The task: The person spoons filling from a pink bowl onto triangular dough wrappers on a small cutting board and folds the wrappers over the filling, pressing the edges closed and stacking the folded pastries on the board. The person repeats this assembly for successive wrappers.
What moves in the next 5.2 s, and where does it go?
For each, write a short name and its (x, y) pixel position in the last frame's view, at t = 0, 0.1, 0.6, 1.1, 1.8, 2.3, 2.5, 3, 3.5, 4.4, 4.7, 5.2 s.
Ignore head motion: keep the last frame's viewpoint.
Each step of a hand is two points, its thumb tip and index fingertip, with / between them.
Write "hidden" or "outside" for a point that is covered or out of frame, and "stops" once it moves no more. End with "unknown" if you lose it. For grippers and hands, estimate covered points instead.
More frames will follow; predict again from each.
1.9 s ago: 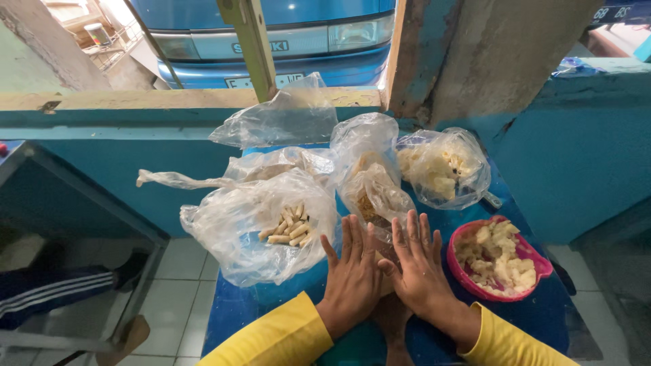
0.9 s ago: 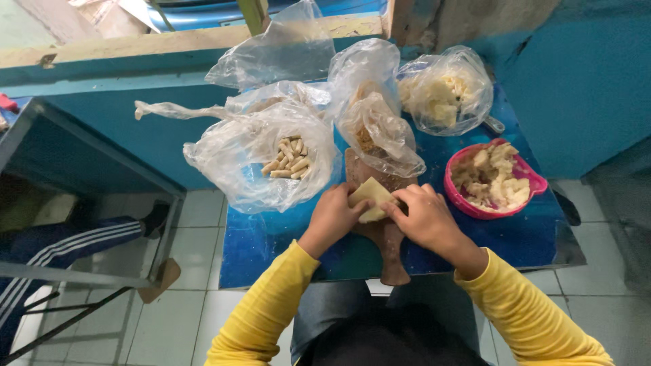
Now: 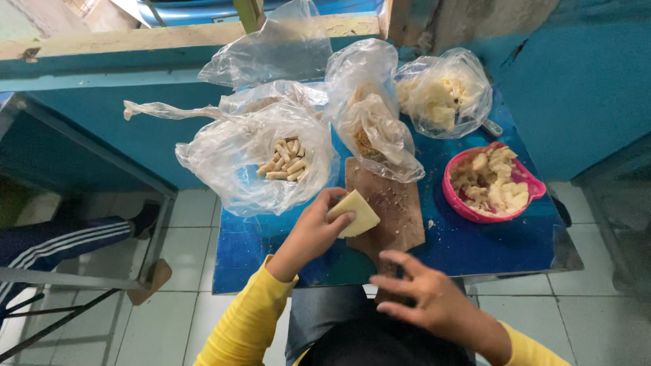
stack of triangular dough wrappers: (355, 213) (357, 219) (373, 235) (373, 235) (373, 235) (372, 229) (374, 226) (388, 235) (385, 247) stops
pink bowl of paste: (490, 183) (490, 183) (490, 183) (490, 183) (490, 183) (490, 183) (490, 183) (490, 183) (490, 183) (489, 191) (475, 223) (473, 233)
plastic bag of small rolled pastries: (260, 158) (260, 158) (260, 158) (260, 158) (260, 158) (260, 158) (260, 158) (260, 158) (263, 141) (281, 184) (281, 181) (282, 177)
left hand: (352, 215)/(344, 193) (354, 224)/(347, 198) (372, 205)/(380, 189) (375, 173)/(367, 150) (372, 157)/(378, 133) (366, 252)/(352, 214) (364, 240)/(356, 205) (376, 242)/(372, 215) (308, 169)/(309, 140) (336, 228)/(334, 217) stops
right hand: (386, 311)/(377, 285) (410, 266)/(407, 244) (445, 201)/(430, 192) (399, 153)/(408, 147) (407, 151)/(418, 139) (392, 329)/(375, 287) (395, 285)/(374, 272) (400, 308)/(382, 293) (411, 330)/(396, 299) (500, 208)/(504, 200) (492, 251)/(488, 213) (500, 238)/(492, 228)

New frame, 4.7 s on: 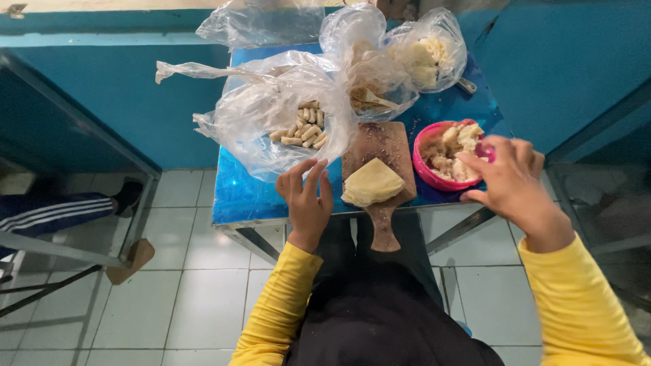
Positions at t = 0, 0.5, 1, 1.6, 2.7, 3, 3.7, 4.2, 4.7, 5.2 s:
left hand: (326, 173)/(325, 161) (327, 174)/(327, 160) (375, 198)/(378, 185) (374, 177)/(370, 168) (376, 198)/(378, 189) (373, 201)/(375, 183) (371, 197)/(371, 178) (370, 202)/(370, 182) stops
right hand: (467, 199)/(463, 164) (474, 190)/(467, 182) (469, 171)/(468, 172) (457, 193)/(457, 180) (454, 188)/(457, 175) (457, 180)/(462, 163) (406, 178)/(381, 165) (400, 179)/(378, 168) (413, 184)/(382, 179) (406, 168)/(385, 157)

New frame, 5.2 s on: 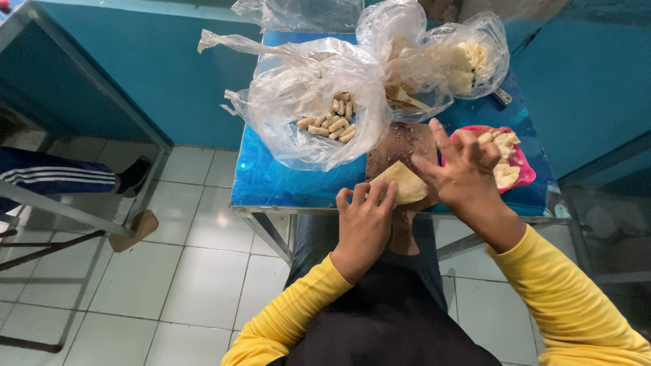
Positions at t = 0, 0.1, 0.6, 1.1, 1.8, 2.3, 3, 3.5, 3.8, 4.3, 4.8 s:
small cream plastic spoon: (412, 101) (412, 101) (412, 101) (413, 96) hidden hidden (418, 97) (423, 95) (425, 101) (429, 174) (430, 168)
left hand: (387, 206)/(393, 182) (389, 205)/(392, 182) (385, 208)/(391, 183) (391, 207)/(391, 184) (393, 209)/(393, 184) (393, 210)/(393, 186) (383, 186)/(382, 177) (384, 184)/(379, 182) (383, 183)/(380, 180) (384, 186)/(378, 179) (385, 177)/(380, 166)
right hand: (430, 172)/(410, 158) (428, 176)/(404, 162) (428, 99)/(427, 98) (428, 100)/(422, 96) (429, 75)/(429, 79) (434, 77)/(431, 80) (435, 84)/(432, 88) (439, 89)/(437, 89) (452, 103)/(450, 106) (452, 174)/(445, 174) (453, 171)/(445, 168)

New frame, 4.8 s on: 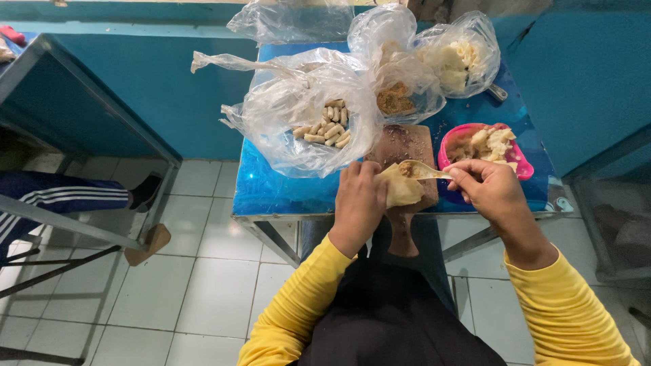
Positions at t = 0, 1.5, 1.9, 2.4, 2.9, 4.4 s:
stack of triangular dough wrappers: (400, 186) (394, 146) (393, 146) (404, 141) (385, 148) (385, 148)
small cream plastic spoon: (424, 172) (456, 177) (448, 179) (451, 184) (444, 189) (422, 101)
left hand: (384, 181)/(378, 171) (383, 144)/(375, 128) (379, 141)/(375, 135) (395, 144)/(392, 136) (384, 187)/(379, 174) (380, 190)/(378, 189)
right hand: (452, 172)/(445, 170) (488, 184)/(481, 182) (479, 185)/(473, 182) (483, 190)/(476, 187) (474, 194)/(468, 188) (444, 99)/(443, 99)

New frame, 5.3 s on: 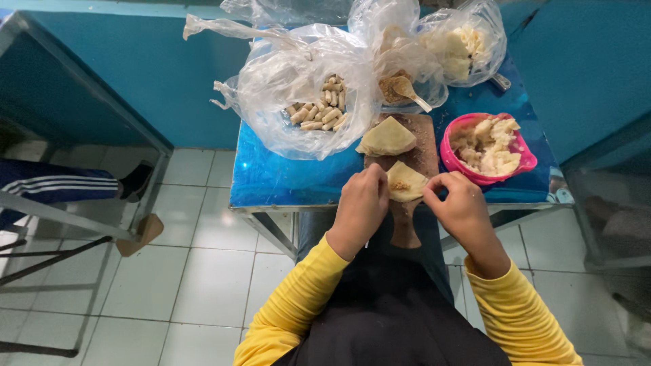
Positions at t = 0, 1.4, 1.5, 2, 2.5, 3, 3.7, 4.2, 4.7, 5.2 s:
left hand: (387, 181)/(383, 179) (396, 185)/(397, 178) (393, 187)/(394, 177) (390, 195)/(400, 187) (395, 189)/(396, 186) (388, 183)/(393, 179) (390, 180)/(389, 176) (385, 187)/(392, 183) (397, 180)/(393, 177) (389, 178)/(392, 176)
right hand: (425, 188)/(430, 185) (422, 176)/(420, 171) (418, 179)/(419, 172) (414, 186)/(412, 181) (414, 180)/(416, 180) (411, 183)/(411, 177) (408, 182)/(411, 178) (409, 186)/(407, 179) (409, 177)/(409, 175) (412, 178)/(408, 174)

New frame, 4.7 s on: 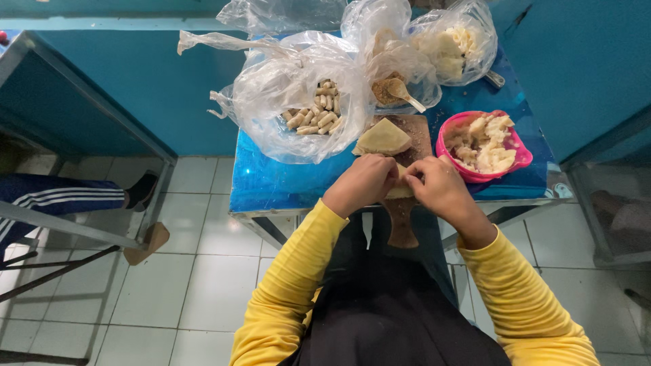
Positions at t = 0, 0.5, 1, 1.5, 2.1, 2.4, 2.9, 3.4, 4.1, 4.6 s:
single dough wrapper: (401, 177) (400, 173) (398, 169) (400, 168) (400, 155) (404, 166) hidden hidden hidden hidden
left hand: (395, 180)/(392, 177) (387, 179)/(390, 177) (387, 171)/(392, 171) (383, 169)/(388, 169) (390, 179)/(389, 154) (400, 176)/(408, 156) (352, 142)/(351, 132) (341, 144)/(335, 122) (371, 165)/(369, 143) (378, 169)/(376, 148)
right hand: (407, 177)/(407, 175) (411, 178)/(406, 174) (411, 173)/(406, 167) (410, 170)/(401, 164) (409, 157)/(405, 150) (419, 165)/(417, 157) (475, 179)/(480, 157) (474, 186)/(478, 159) (495, 183)/(491, 173) (496, 176)/(497, 173)

